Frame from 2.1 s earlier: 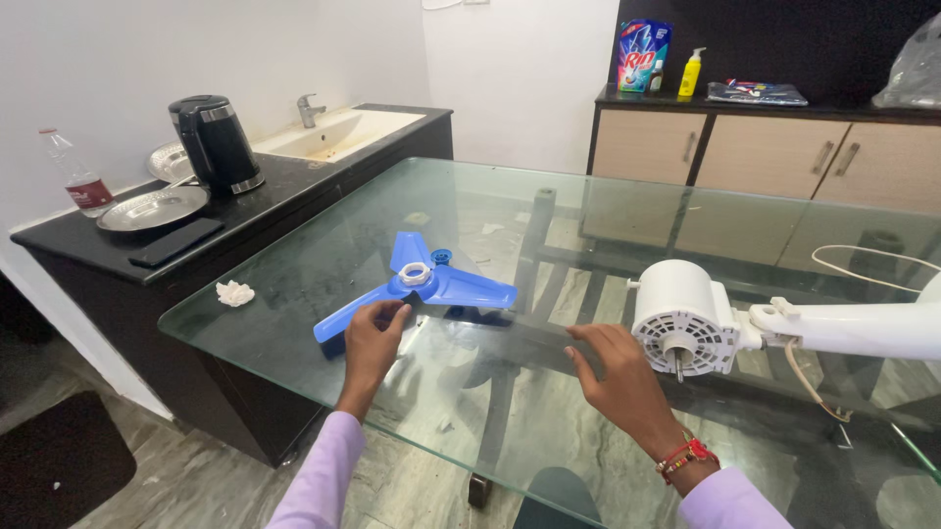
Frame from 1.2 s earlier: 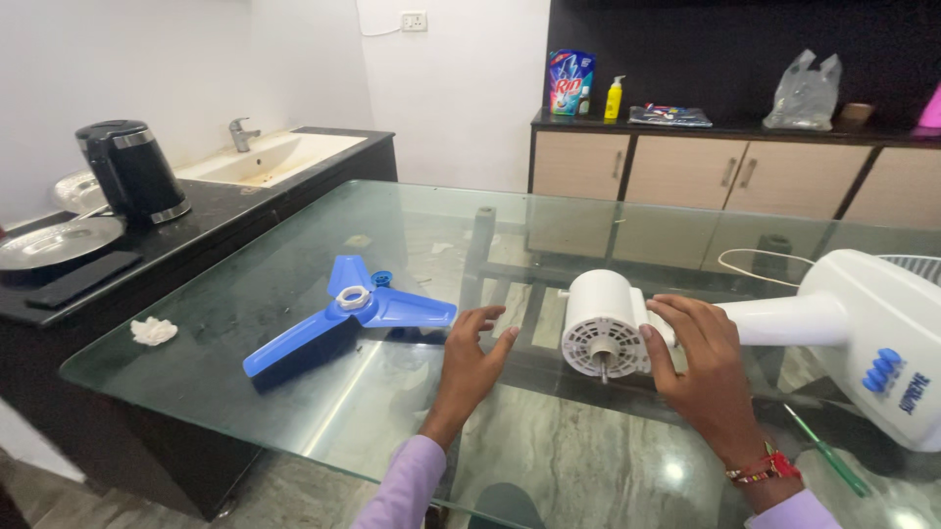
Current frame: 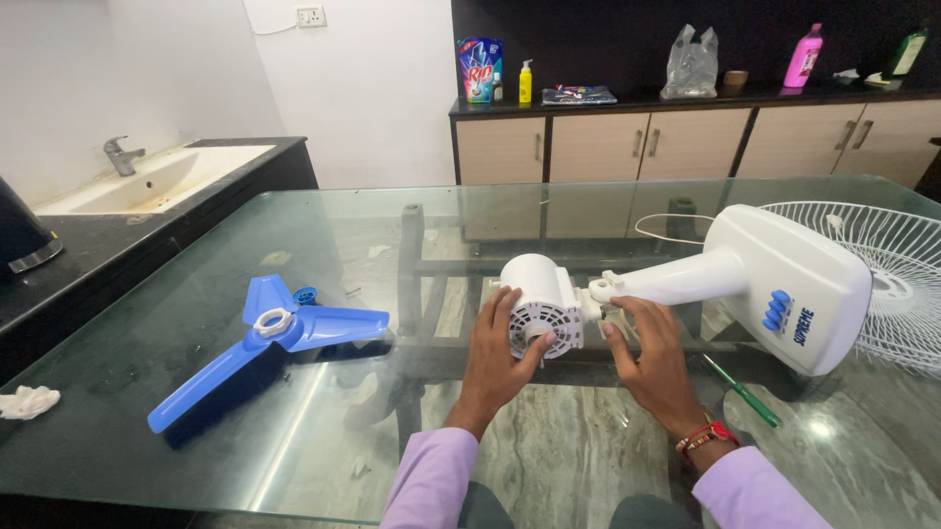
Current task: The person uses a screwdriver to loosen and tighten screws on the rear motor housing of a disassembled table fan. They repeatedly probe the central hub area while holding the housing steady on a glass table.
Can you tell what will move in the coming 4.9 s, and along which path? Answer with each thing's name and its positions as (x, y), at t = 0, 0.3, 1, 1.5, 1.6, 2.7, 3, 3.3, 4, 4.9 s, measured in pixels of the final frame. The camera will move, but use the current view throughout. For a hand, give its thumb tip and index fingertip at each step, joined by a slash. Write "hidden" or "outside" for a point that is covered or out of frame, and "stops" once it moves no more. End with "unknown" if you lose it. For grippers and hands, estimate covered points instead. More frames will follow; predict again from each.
green-handled screwdriver: (743, 391) (743, 391) (743, 391) (743, 391) (743, 391) (743, 391) (743, 391) (743, 391) hidden (723, 383)
left hand: (551, 337)/(515, 290) (557, 352)/(512, 289) (509, 315)/(478, 289) (529, 360)/(511, 289) (529, 368)/(518, 293) (538, 371)/(502, 282) (541, 378)/(496, 280) (543, 366)/(496, 281) (547, 361)/(505, 282) (548, 366)/(506, 281)
right hand: (607, 326)/(613, 301) (597, 313)/(602, 293) (595, 324)/(608, 289) (587, 349)/(576, 293) (584, 350)/(570, 296) (574, 355)/(572, 290) (578, 353)/(573, 305) (577, 350)/(573, 313) (687, 350)/(691, 319) (719, 387)/(721, 380)

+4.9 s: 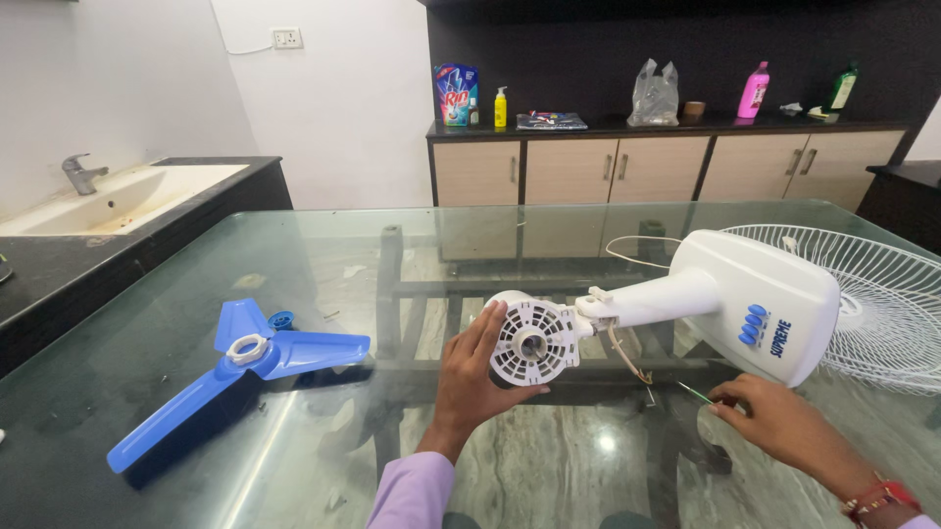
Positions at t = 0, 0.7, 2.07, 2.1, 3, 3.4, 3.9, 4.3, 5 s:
green-handled screwdriver: (718, 406) (679, 315) (609, 333) (607, 334) (617, 353) (615, 357) (599, 352) (599, 352) (589, 351)
right hand: (712, 410)/(713, 402) (681, 326)/(680, 306) (604, 340)/(608, 323) (603, 339)/(607, 324) (626, 375)/(621, 344) (617, 369)/(613, 349) (604, 367)/(600, 347) (605, 369)/(599, 348) (587, 363)/(589, 345)

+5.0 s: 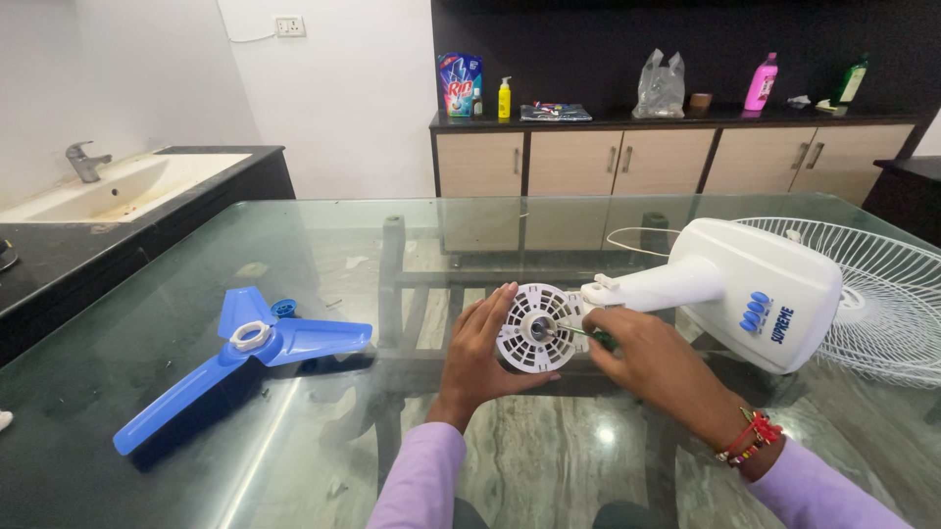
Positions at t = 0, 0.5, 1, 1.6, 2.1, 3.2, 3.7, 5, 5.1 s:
green-handled screwdriver: (594, 335) (592, 329) (587, 331) (575, 328) (586, 331) (572, 325) (586, 331) (583, 335) (575, 331)
right hand: (591, 347)/(593, 330) (585, 330)/(586, 320) (583, 335)/(592, 336) (588, 341)/(610, 343) (591, 343)/(597, 340) (592, 329)/(591, 319) (601, 354)/(592, 330) (580, 340)/(582, 337) (589, 346)/(594, 340)

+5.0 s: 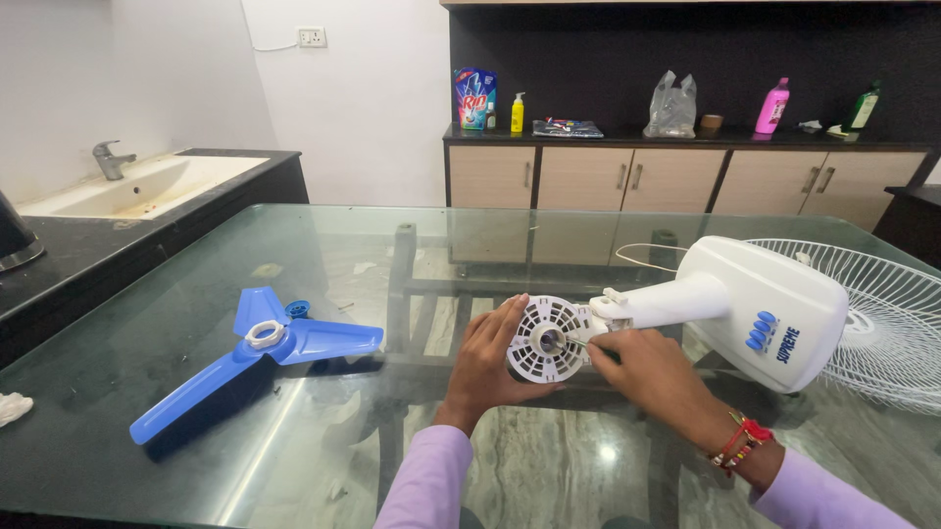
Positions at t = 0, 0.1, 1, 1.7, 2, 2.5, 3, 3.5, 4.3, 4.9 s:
right hand: (590, 352)/(592, 349) (598, 359)/(603, 353) (611, 361)/(602, 340) (603, 354)/(597, 364) (597, 350)/(592, 360) (615, 358)/(609, 347) (612, 364)/(594, 345) (609, 353)/(605, 365) (595, 345)/(587, 365) (622, 358)/(596, 336)

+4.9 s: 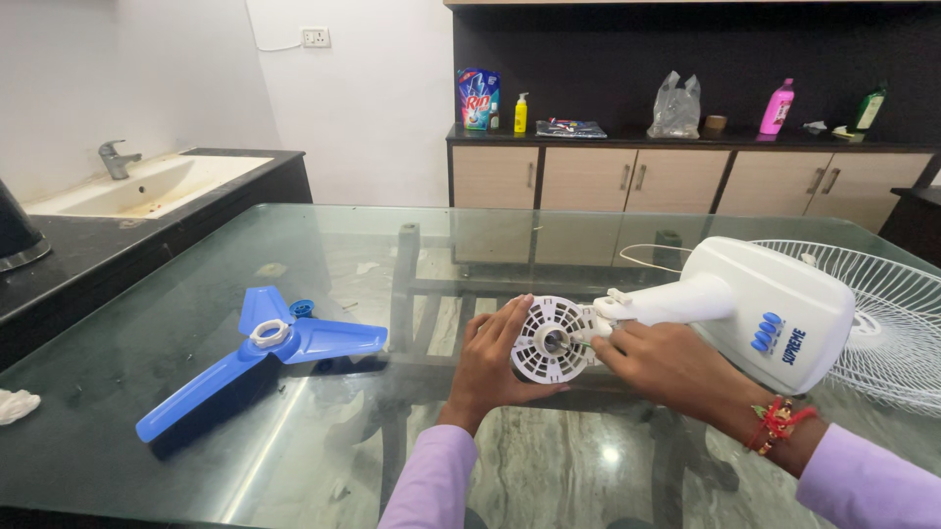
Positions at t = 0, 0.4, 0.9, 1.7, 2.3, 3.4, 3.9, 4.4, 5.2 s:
green-handled screwdriver: (591, 344) (617, 347) (611, 362) (603, 352) (590, 344) (688, 340) (669, 341) (665, 346) (680, 344)
right hand: (628, 359)/(601, 337) (620, 360)/(617, 340) (602, 352)/(598, 366) (600, 351)/(603, 365) (616, 360)/(601, 341) (697, 329)/(676, 333) (677, 335)/(658, 342) (671, 337)/(654, 344) (682, 338)/(678, 344)

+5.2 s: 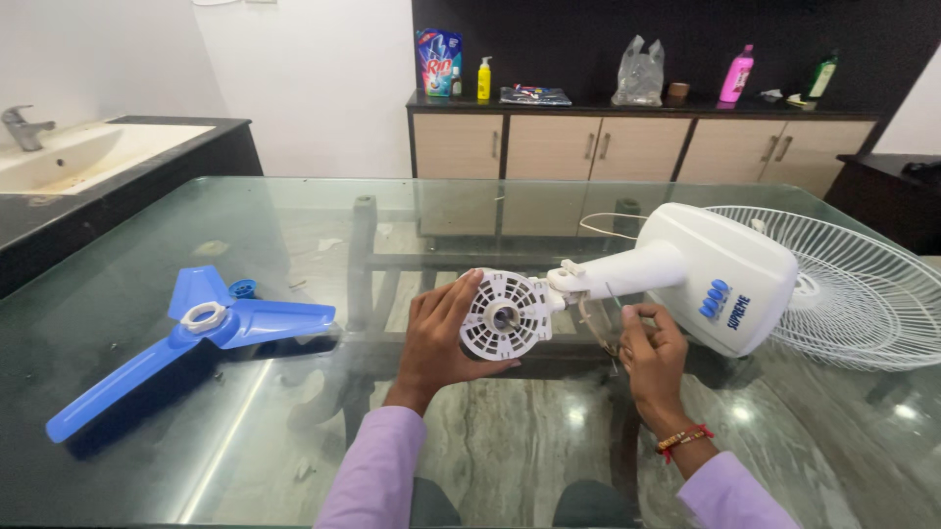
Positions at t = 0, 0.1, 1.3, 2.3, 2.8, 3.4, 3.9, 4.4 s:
green-handled screwdriver: (626, 317) (623, 319) (589, 320) (562, 337) (554, 331) (551, 328) (560, 330) (538, 322)
right hand: (628, 311)/(625, 317) (626, 314)/(625, 318) (578, 326)/(585, 300) (553, 340)/(554, 332) (549, 341)/(554, 327) (553, 339)/(555, 327) (553, 331)/(559, 326) (541, 334)/(556, 335)

